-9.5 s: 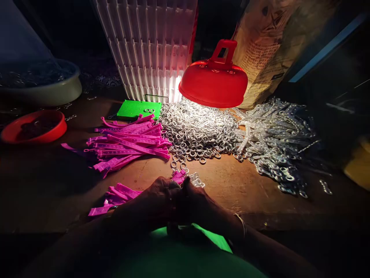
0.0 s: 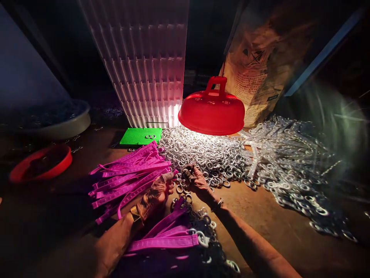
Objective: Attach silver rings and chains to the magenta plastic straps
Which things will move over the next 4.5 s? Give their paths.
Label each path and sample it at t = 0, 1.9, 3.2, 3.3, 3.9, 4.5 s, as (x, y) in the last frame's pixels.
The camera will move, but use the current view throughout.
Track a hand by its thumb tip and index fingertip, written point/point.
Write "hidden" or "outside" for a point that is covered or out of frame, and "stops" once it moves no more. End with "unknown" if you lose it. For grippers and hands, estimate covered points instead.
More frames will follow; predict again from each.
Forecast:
magenta plastic strap: hidden (182, 256) outside outside (174, 262) (174, 277)
small silver ring: (186, 173) (194, 263) outside (189, 277) hidden hidden
right hand: (184, 172)/(186, 171) outside/(187, 254) outside outside outside outside

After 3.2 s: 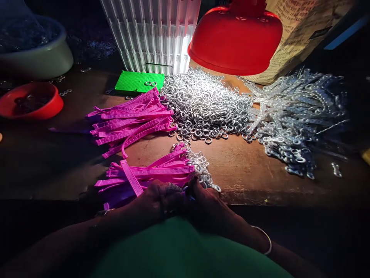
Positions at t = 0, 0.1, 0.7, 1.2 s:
magenta plastic strap: (177, 189) (177, 188) (174, 177) (174, 185)
left hand: (185, 196)/(182, 208) (186, 197)/(180, 209) (184, 182)/(177, 197) (187, 195)/(182, 204)
right hand: (188, 208)/(180, 192) (191, 211)/(180, 195) (184, 198)/(182, 193) (186, 210)/(179, 198)

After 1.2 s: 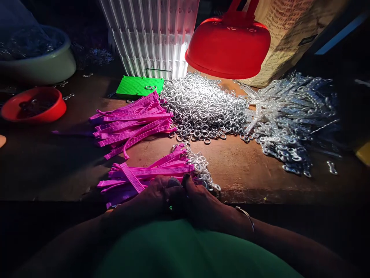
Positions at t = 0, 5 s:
left hand: (188, 191)/(183, 200) (172, 129)/(175, 132)
right hand: (187, 207)/(180, 195) (179, 138)/(176, 136)

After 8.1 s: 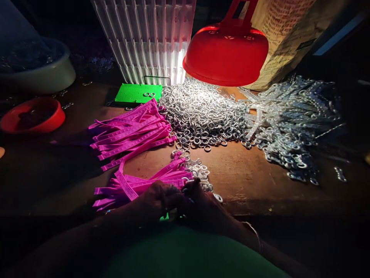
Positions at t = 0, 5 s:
left hand: (187, 196)/(182, 210) (178, 139)/(176, 145)
right hand: (183, 209)/(181, 192) (181, 144)/(180, 147)

